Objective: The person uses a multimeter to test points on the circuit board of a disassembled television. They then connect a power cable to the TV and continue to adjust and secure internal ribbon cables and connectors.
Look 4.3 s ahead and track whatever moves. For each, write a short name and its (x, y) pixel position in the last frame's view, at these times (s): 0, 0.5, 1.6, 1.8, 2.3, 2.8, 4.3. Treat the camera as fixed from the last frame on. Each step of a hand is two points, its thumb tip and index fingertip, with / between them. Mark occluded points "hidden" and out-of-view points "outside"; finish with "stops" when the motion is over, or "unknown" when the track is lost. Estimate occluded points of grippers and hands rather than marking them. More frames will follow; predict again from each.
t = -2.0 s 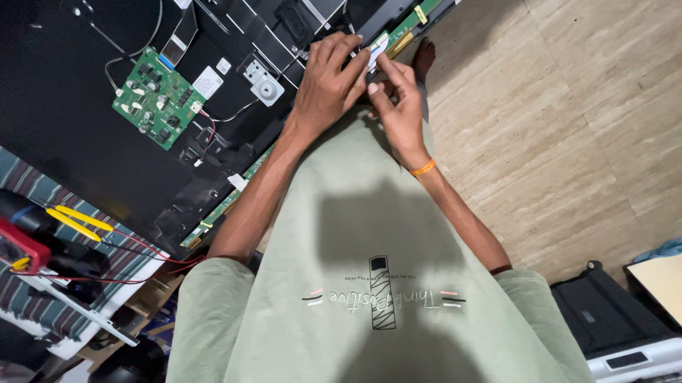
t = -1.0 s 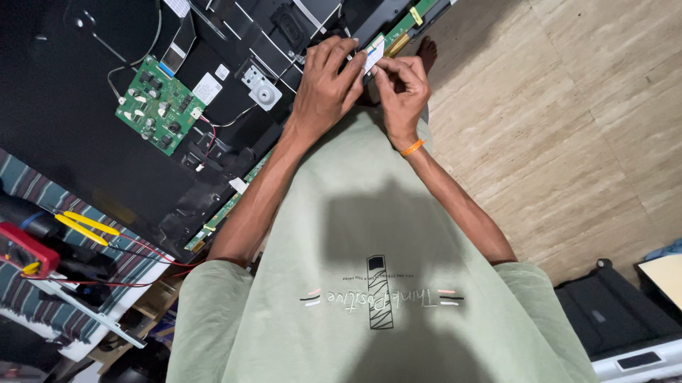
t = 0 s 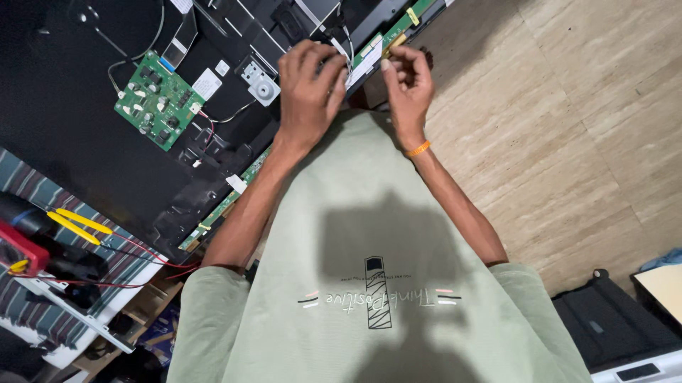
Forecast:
white flat ribbon cable: (364, 62) (365, 60) (367, 59) (371, 56) (376, 51) (368, 57) (367, 58)
left hand: (343, 76)/(341, 58) (363, 79)/(356, 49) (362, 68)/(357, 55) (369, 60)/(360, 47) (371, 68)/(362, 50) (361, 57)/(358, 47) (359, 64)/(360, 48)
right hand: (386, 64)/(392, 55) (377, 55)/(384, 53) (376, 67)/(377, 60) (375, 68)/(377, 61) (379, 69)/(377, 60) (373, 75)/(369, 60) (383, 84)/(396, 50)

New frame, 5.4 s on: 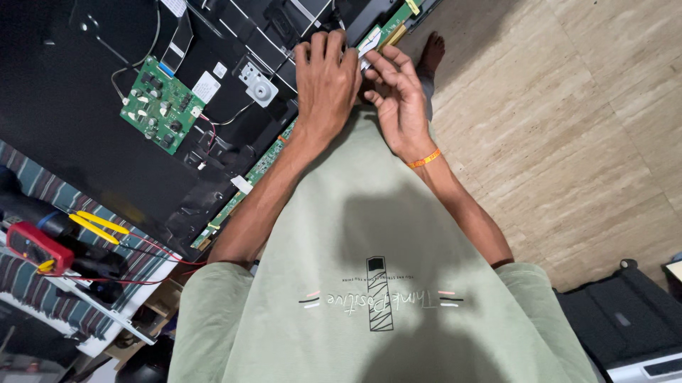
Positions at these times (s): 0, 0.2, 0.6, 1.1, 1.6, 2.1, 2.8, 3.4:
left hand: (358, 66)/(350, 56) (358, 64)/(350, 55) (358, 67)/(350, 58) (362, 69)/(355, 56) (361, 73)/(361, 45) (369, 78)/(364, 50) (365, 108)/(357, 93) (365, 108)/(358, 94)
right hand: (389, 74)/(387, 49) (389, 73)/(389, 54) (388, 85)/(384, 55) (394, 77)/(390, 56) (394, 76)/(388, 55) (402, 67)/(402, 57) (404, 72)/(404, 63) (382, 79)/(370, 54)

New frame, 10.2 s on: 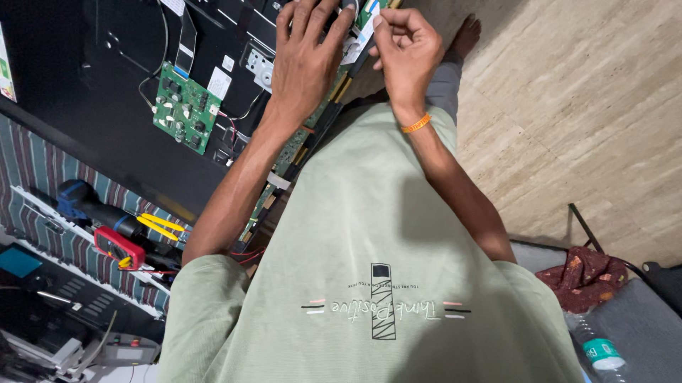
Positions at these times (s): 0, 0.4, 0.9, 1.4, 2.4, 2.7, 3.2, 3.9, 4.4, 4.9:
white flat ribbon cable: (361, 37) (363, 37) (370, 35) (369, 35) (369, 36) (370, 35) (371, 34) (378, 31) stops
left hand: (336, 39)/(348, 9) (337, 41)/(350, 4) (339, 45)/(369, 13) (341, 49)/(368, 12) (341, 46)/(369, 13) (342, 47)/(371, 10) (343, 43)/(371, 9) (351, 44)/(376, 3) stops
right hand: (379, 17)/(380, 14) (382, 14)/(383, 15) (387, 19)/(389, 21) (387, 19)/(389, 21) (388, 14)/(387, 14) (388, 13)/(387, 14) (388, 18)/(391, 5) (398, 26)/(403, 16) (384, 58)/(391, 31) (378, 64)/(390, 30)

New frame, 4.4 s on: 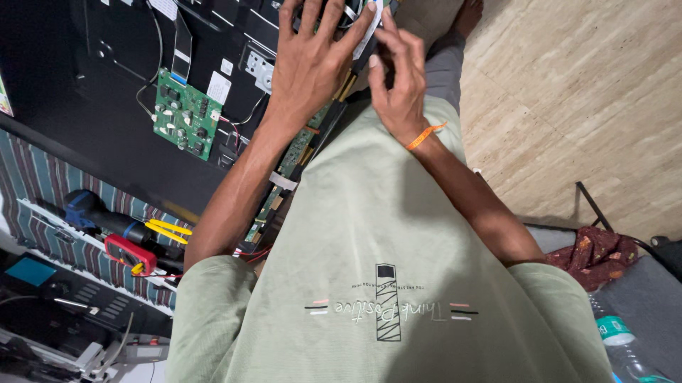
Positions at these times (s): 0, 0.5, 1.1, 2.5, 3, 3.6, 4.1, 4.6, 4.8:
left hand: (345, 46)/(365, 6) (341, 44)/(365, 6) (343, 45)/(366, 4) (347, 40)/(368, 3) (347, 41)/(368, 2) (344, 40)/(360, 9) (341, 41)/(360, 3) (339, 42)/(366, 8) (330, 37)/outside
right hand: (376, 57)/(381, 30) (371, 63)/(380, 29) (379, 64)/(373, 30) (398, 43)/(411, 25) (398, 45)/(407, 34) (395, 48)/(401, 36) (394, 46)/(401, 33) (399, 43)/(406, 31) (412, 25)/(415, 15)

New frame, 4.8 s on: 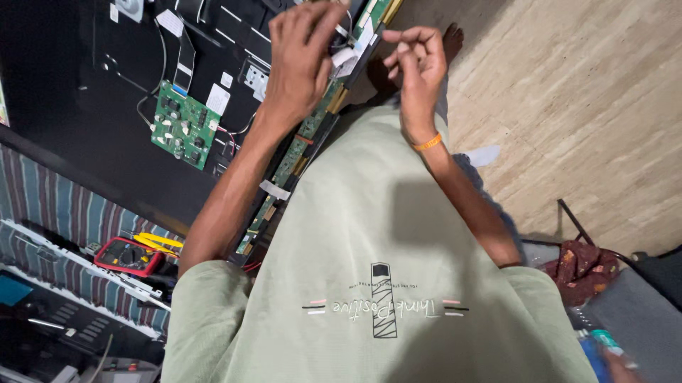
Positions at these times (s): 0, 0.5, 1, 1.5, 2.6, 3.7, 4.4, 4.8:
white flat ribbon cable: (358, 48) (364, 38) (372, 38) (370, 35) (376, 18) stops
left hand: (326, 54)/(343, 9) (369, 170)/(398, 156) outside (411, 92)/(402, 85) outside (364, 27)/outside (432, 304)/(475, 287) outside
right hand: (402, 46)/(404, 36) (391, 15)/(394, 8) outside/(402, 10) (397, 3)/(397, 12) (391, 8)/(386, 11) (387, 12)/outside (430, 17)/(428, 8) outside

